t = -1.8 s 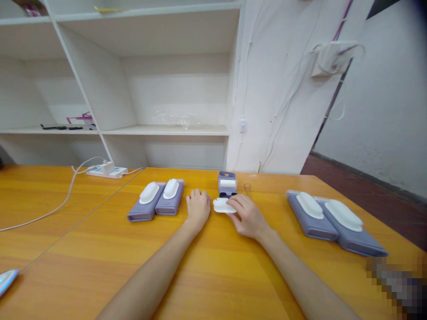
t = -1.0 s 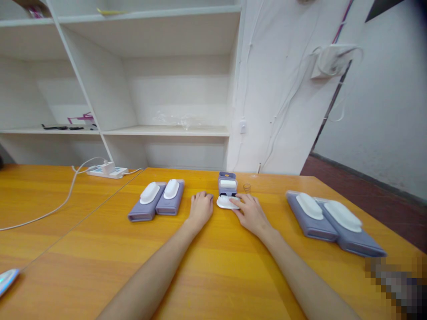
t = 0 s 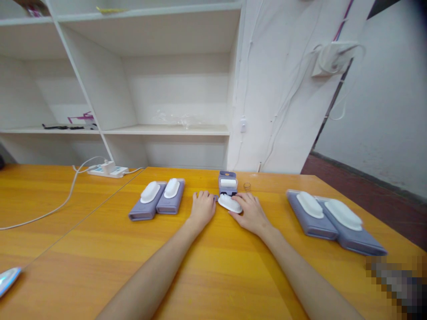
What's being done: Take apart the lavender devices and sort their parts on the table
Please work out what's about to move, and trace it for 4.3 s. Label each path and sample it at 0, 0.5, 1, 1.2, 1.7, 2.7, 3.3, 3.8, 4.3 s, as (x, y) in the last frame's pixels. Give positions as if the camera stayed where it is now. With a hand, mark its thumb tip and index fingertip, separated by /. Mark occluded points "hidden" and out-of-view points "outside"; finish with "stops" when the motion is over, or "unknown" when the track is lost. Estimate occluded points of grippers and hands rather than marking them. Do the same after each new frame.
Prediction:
white oval brush: (230, 204) (232, 199) (237, 195) (240, 193) (244, 191) (240, 193) (228, 195) (222, 191) (210, 191)
small flat lavender piece: (216, 198) (219, 201) (230, 205) (235, 206) stops
left hand: (215, 200)/(214, 201) (218, 202)/(216, 204) (233, 214)/(229, 214) (242, 220)/(240, 216) (228, 195)/(221, 192) (229, 203)/(220, 194) (236, 212)/(229, 187) (225, 201)/(221, 196) (216, 197)/(210, 195)
right hand: (232, 211)/(231, 199) (234, 205)/(233, 197) (239, 202)/(239, 193) (242, 199)/(243, 191) (245, 197)/(247, 189) (241, 199)/(242, 191) (235, 208)/(229, 196) (231, 211)/(224, 197) (245, 199)/(241, 189)

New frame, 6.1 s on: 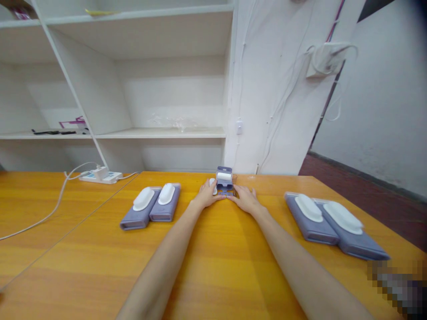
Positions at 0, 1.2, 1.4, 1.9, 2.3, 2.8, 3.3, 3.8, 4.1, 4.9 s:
lavender device body: (310, 220) (310, 220) (310, 220) (287, 219) (230, 231) (229, 224) (233, 231) (233, 234) (233, 233) (244, 224)
white oval brush: (309, 207) (309, 207) (309, 207) (289, 208) (231, 219) (232, 213) (236, 221) (236, 223) (236, 223) (246, 214)
clear plastic cap: (291, 195) (291, 195) (287, 196) (279, 199) (211, 223) (213, 224) (215, 226) (214, 228) (214, 227) (204, 212)
white lint roller: hidden hidden hidden hidden (213, 222) (215, 223) (217, 225) (217, 227) (216, 226) (225, 218)
left hand: (226, 197)/(220, 181) (214, 202)/(213, 193) (210, 238)/(211, 226) (204, 248)/(208, 234) (220, 244)/(211, 207) (229, 240)/(219, 212) (228, 249)/(222, 213) (226, 251)/(221, 217) (224, 249)/(219, 216) (207, 221)/(208, 199)
right hand: (228, 196)/(231, 187) (234, 205)/(231, 192) (267, 198)/(270, 191) (273, 222)/(273, 212) (244, 242)/(234, 229) (231, 230)/(237, 204) (237, 242)/(232, 208) (238, 243)/(234, 212) (237, 242)/(235, 211) (248, 222)/(251, 201)

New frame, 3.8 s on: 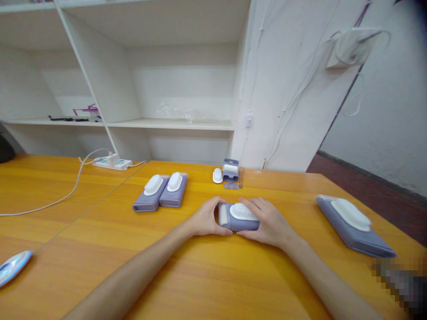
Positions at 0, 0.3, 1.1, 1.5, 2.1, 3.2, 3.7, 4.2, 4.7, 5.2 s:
lavender device body: (242, 220) (241, 219) (251, 212) (249, 216) (246, 221) (245, 223) (247, 220) stops
white oval brush: (244, 211) (244, 211) (253, 204) (250, 207) (246, 212) stops
clear plastic cap: (222, 214) (222, 214) (212, 201) (207, 198) stops
white lint roller: (223, 214) (223, 214) (232, 207) (228, 211) (225, 219) (223, 221) (225, 214) (225, 214) (224, 218) (220, 214)
left hand: (232, 236)/(228, 206) (230, 234)/(226, 205) (214, 209)/(215, 189) (234, 226)/(228, 198) (239, 236)/(225, 217) (238, 238)/(222, 217) (238, 230)/(223, 213) (237, 227)/(222, 213) (238, 236)/(220, 217) (235, 233)/(220, 212)
right hand: (243, 230)/(241, 202) (243, 229)/(242, 201) (254, 212)/(258, 193) (254, 213)/(255, 201) (252, 218)/(251, 204) (248, 218)/(249, 202) (250, 214)/(253, 200) (250, 213)/(253, 199) (248, 227)/(249, 201) (247, 233)/(248, 203)

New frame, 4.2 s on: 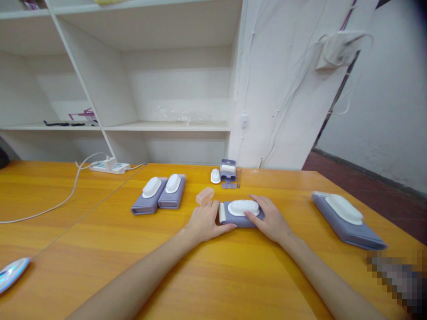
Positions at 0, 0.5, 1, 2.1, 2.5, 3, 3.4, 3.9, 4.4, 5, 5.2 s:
lavender device body: (242, 217) (242, 220) (242, 218) (241, 215) (241, 215) (240, 221) (236, 212) (236, 211) (235, 212) (236, 215) (237, 215)
white oval brush: (243, 207) (242, 211) (242, 210) (242, 207) (242, 207) (239, 212) (234, 204) (235, 203) (236, 203) (238, 205) (240, 204)
white lint roller: (222, 212) (221, 217) (218, 213) (208, 197) (206, 195) (201, 199) stops
left hand: (235, 225)/(220, 212) (235, 234)/(218, 216) (232, 231)/(218, 212) (211, 201)/(210, 192) (209, 198)/(205, 192) (232, 234)/(230, 202) (235, 233)/(226, 195) (236, 235)/(225, 190) (236, 236)/(226, 192) (238, 240)/(230, 196) (238, 241)/(230, 197)
right hand: (247, 211)/(249, 197) (246, 224)/(246, 199) (244, 231)/(245, 201) (243, 225)/(247, 198) (243, 226)/(246, 197) (244, 226)/(245, 199) (240, 218)/(243, 196) (224, 219)/(243, 190) (230, 215)/(242, 191) (229, 211)/(247, 187) (232, 208)/(246, 187)

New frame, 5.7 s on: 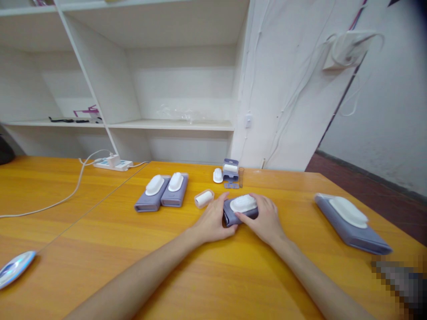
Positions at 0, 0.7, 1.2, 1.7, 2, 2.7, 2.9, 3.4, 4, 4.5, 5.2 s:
white oval brush: (244, 203) (240, 200) (238, 201) (236, 202) (234, 198) (245, 196) (245, 195) (246, 197) (244, 193) (274, 187) (291, 197)
left hand: (236, 229)/(230, 195) (238, 229)/(231, 195) (237, 230)/(231, 195) (235, 228)/(230, 195) (231, 222)/(229, 193) (234, 221)/(224, 190) (235, 221)/(224, 190) (236, 225)/(226, 191) (234, 224)/(227, 192) (230, 219)/(226, 192) (233, 219)/(232, 195)
right hand: (239, 211)/(249, 196) (231, 204)/(244, 190) (236, 206)/(241, 192) (231, 203)/(233, 191) (242, 207)/(235, 197) (244, 216)/(234, 197) (244, 216)/(233, 197) (248, 217)/(236, 199) (250, 211)/(238, 195) (268, 197)/(268, 187) (266, 200)/(264, 190)

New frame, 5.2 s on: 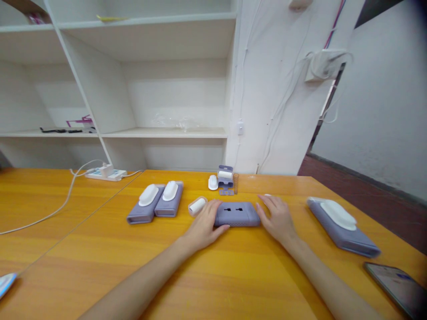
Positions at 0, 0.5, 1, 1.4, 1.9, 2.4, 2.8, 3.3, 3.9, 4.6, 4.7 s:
lavender device body: (237, 214) (236, 214) (236, 211) (244, 201) (238, 199) (223, 203) (222, 203) (222, 203) (221, 203) (209, 194) (207, 194)
lavender end cap: (254, 214) (254, 214) (252, 227) (239, 219) (237, 218) (229, 223) (228, 223) (229, 222) (228, 223) (243, 216) (242, 219)
left hand: (227, 228)/(225, 203) (229, 232)/(223, 203) (219, 213)/(212, 196) (233, 223)/(227, 206) (230, 217)/(229, 219) (224, 208)/(224, 204) (222, 208)/(223, 203) (222, 208)/(222, 203) (220, 207)/(222, 204) (208, 199)/(211, 200) (207, 199)/(210, 199)
right hand: (259, 206)/(257, 196) (246, 217)/(249, 198) (251, 217)/(242, 214) (238, 219)/(236, 208) (236, 219)/(233, 208) (228, 221)/(226, 212) (226, 217)/(225, 218) (228, 222)/(227, 215) (228, 222)/(225, 216) (241, 220)/(242, 207) (242, 224)/(240, 208)

